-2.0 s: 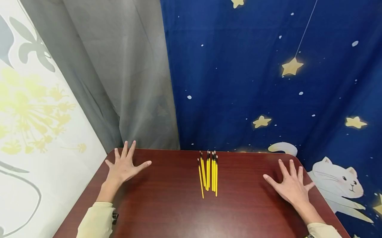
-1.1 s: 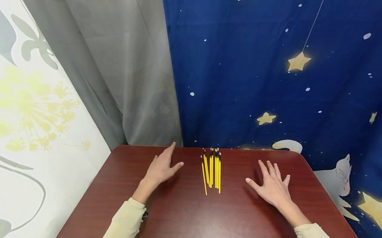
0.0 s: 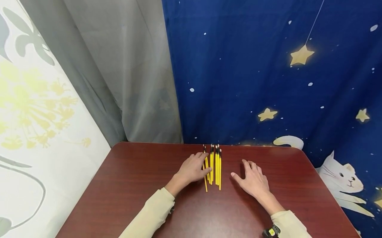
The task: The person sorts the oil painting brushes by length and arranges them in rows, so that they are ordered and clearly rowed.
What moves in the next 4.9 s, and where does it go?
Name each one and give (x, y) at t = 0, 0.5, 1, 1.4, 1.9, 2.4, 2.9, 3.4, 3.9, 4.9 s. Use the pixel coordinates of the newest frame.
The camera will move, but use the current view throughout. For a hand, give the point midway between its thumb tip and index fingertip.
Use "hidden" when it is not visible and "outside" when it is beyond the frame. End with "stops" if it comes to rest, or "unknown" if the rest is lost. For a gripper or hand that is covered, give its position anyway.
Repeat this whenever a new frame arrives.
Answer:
medium yellow paintbrush: (217, 165) (217, 165) (217, 165) (217, 165) (217, 165) (217, 165) (216, 165) (217, 165) (216, 164) (205, 162)
left hand: (206, 161) (212, 161) (212, 164) (212, 165) (212, 167) (212, 167) (214, 168) (214, 167) (213, 166) (199, 164)
right hand: (235, 167) (225, 169) (221, 170) (221, 171) (221, 171) (220, 172) (222, 174) (222, 175) (224, 175) (217, 167)

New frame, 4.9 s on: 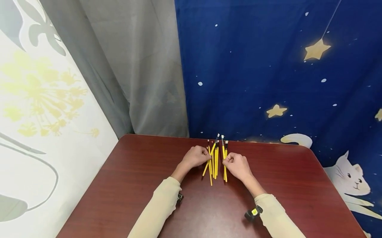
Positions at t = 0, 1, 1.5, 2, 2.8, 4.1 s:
medium yellow paintbrush: (210, 157) (193, 156) (189, 156) stops
medium yellow paintbrush: (224, 159) (204, 157) (196, 157) (193, 157) (192, 156) (189, 156)
left hand: (205, 159) (189, 158) (184, 158) stops
right hand: (222, 163) (202, 160) (194, 161) (190, 162) (189, 160) (186, 159)

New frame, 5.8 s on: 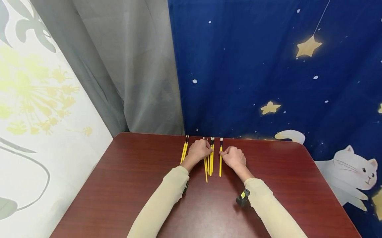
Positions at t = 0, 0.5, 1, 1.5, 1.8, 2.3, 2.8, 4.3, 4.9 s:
large wide yellow paintbrush: (221, 157) (221, 157) (221, 157) (221, 157) (221, 157) (221, 157) (221, 159) (218, 183) (220, 199)
large wide yellow paintbrush: (212, 157) (212, 157) (213, 156) (212, 156) (212, 156) (211, 155) (213, 155) (205, 184) (211, 199)
left hand: (208, 151) (207, 151) (208, 150) (208, 150) (209, 150) (209, 149) (211, 148) (201, 177) (204, 191)
right hand: (219, 155) (218, 157) (217, 158) (217, 158) (218, 158) (218, 158) (218, 160) (215, 181) (217, 197)

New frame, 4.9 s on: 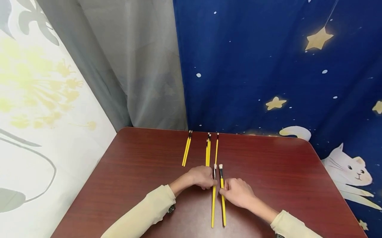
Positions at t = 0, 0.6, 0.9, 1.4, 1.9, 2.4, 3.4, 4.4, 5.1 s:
large wide yellow paintbrush: (223, 195) (221, 203) (222, 207) (221, 209) (217, 210) stops
large wide yellow paintbrush: (214, 195) (213, 203) (211, 206) (212, 209) stops
left hand: (207, 187) (206, 191) (205, 195) (204, 199) (206, 199) (208, 198) (199, 163) (201, 151) (202, 151)
right hand: (220, 193) (219, 202) (219, 206) (218, 211) (215, 212) (215, 208) (221, 171) (214, 153) (214, 154)

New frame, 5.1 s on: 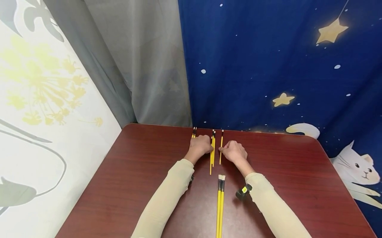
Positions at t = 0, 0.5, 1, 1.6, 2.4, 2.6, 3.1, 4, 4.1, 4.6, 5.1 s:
thin yellow paintbrush: (221, 147) (221, 147) (222, 147) (222, 147) (223, 147) (225, 145) (231, 144) stops
thin yellow paintbrush: (211, 155) (211, 155) (211, 155) (211, 154) (212, 152) (217, 146) (225, 144) (226, 146) stops
left hand: (206, 149) (206, 149) (206, 148) (209, 149) (209, 144) (212, 141) (219, 140) (222, 142) stops
right hand: (218, 151) (218, 154) (218, 154) (219, 155) (220, 155) (222, 154) (228, 153) (228, 155) stops

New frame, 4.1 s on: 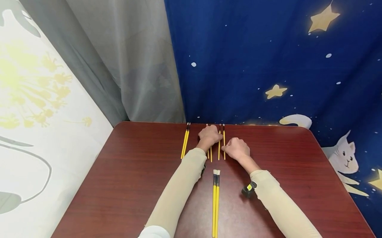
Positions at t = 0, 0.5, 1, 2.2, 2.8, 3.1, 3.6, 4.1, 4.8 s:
fine-tipped yellow paintbrush: (208, 152) hidden hidden (207, 140) (205, 143) (204, 143) (204, 144) (206, 146) (210, 141)
fine-tipped yellow paintbrush: (211, 149) (211, 149) (211, 149) (211, 149) (209, 146) (208, 147) (208, 149) (210, 151) (221, 142)
left hand: (216, 138) (217, 138) (218, 138) (204, 132) (202, 138) (201, 138) (203, 140) (204, 140) (209, 136)
right hand: (222, 150) (222, 151) (223, 151) (215, 146) (209, 150) (208, 152) (208, 153) (208, 155) (220, 147)

